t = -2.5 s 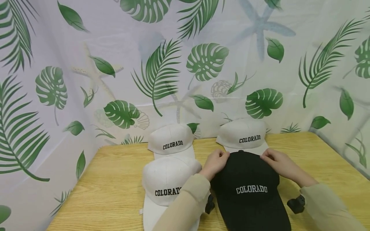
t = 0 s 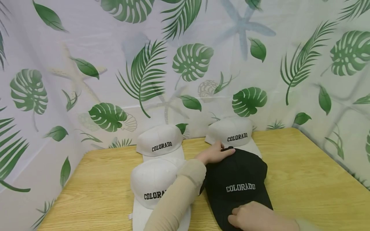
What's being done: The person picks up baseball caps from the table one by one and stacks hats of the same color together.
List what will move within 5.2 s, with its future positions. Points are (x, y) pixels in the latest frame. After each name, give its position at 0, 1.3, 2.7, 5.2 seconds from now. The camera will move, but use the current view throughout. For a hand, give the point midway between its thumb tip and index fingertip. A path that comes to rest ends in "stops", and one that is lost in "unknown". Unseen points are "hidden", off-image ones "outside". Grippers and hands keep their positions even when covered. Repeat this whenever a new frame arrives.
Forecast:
black COLORADO baseball cap: (238, 186) (237, 189) (234, 191) (231, 193)
left hand: (231, 147) (224, 149) (225, 153) (224, 159)
right hand: (237, 220) (247, 149) (244, 156) (258, 149)

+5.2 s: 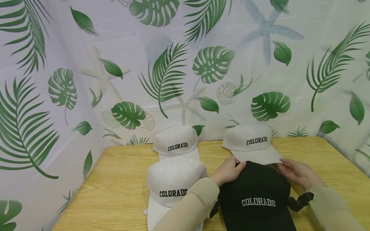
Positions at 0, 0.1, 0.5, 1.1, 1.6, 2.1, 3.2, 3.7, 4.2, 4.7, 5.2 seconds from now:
white COLORADO baseball cap: (251, 143) (252, 143) (258, 144) (263, 143) (280, 135) (271, 127) (209, 145) (195, 158) (190, 162) (179, 176) (176, 189)
left hand: (242, 164) (242, 163) (242, 163) (243, 162) (229, 159) (183, 157) (167, 158) (169, 155) (163, 153) (157, 160) (156, 170)
right hand: (278, 155) (280, 154) (287, 153) (289, 151) (296, 147) (290, 143) (243, 163) (232, 174) (230, 167) (219, 176) (209, 202)

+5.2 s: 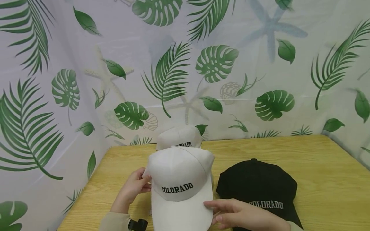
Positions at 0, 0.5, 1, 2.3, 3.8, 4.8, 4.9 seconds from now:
left hand: (160, 170) (162, 173) (163, 174) (161, 166) (172, 172) (165, 157) (168, 157)
right hand: (215, 202) (214, 203) (214, 196) (211, 163) (199, 176) (206, 178) (206, 178)

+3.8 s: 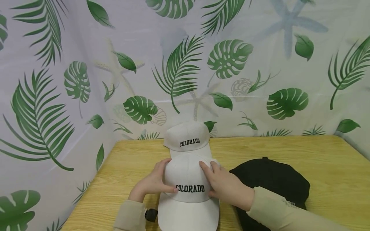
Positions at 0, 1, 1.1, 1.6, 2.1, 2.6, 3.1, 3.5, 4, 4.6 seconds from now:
white COLORADO baseball cap: (188, 141) (188, 141) (188, 141) (188, 141) (188, 141) (188, 141) (194, 140) stops
left hand: (181, 169) (173, 153) (176, 153) (177, 152) (179, 152) (181, 151) (180, 150) (180, 149) stops
right hand: (209, 174) (216, 175) stops

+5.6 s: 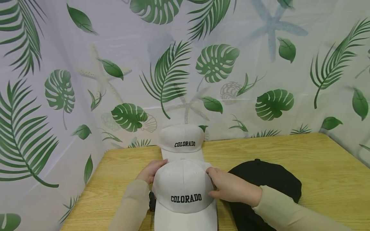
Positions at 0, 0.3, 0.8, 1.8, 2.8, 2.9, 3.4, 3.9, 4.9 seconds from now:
white COLORADO baseball cap: (183, 144) (180, 144) (171, 141) (151, 132) (181, 189) (181, 194) (185, 198) (186, 201) (185, 198)
left hand: (177, 158) (174, 160) (166, 153) (145, 151) (164, 194) (163, 200) (166, 206) (174, 206) (205, 224)
right hand: (211, 178) (210, 178) (210, 177) (213, 170) (217, 160) (217, 165) (219, 172) (210, 155) (188, 155)

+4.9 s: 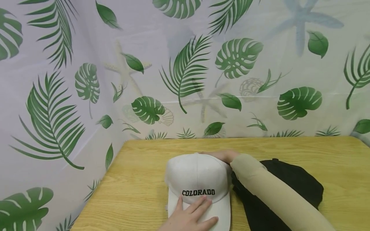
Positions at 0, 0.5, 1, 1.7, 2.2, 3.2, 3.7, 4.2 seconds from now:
black COLORADO baseball cap: (279, 195) (279, 195) (279, 195) (279, 195) (279, 195) (279, 195) (285, 204) (282, 201)
left hand: (217, 219) (212, 213) (194, 157) (195, 160) (200, 164) (241, 167) (263, 184) (261, 185)
right hand: (203, 151) (206, 137) (201, 155) (201, 160) (203, 163) (267, 164) (294, 185) (287, 184)

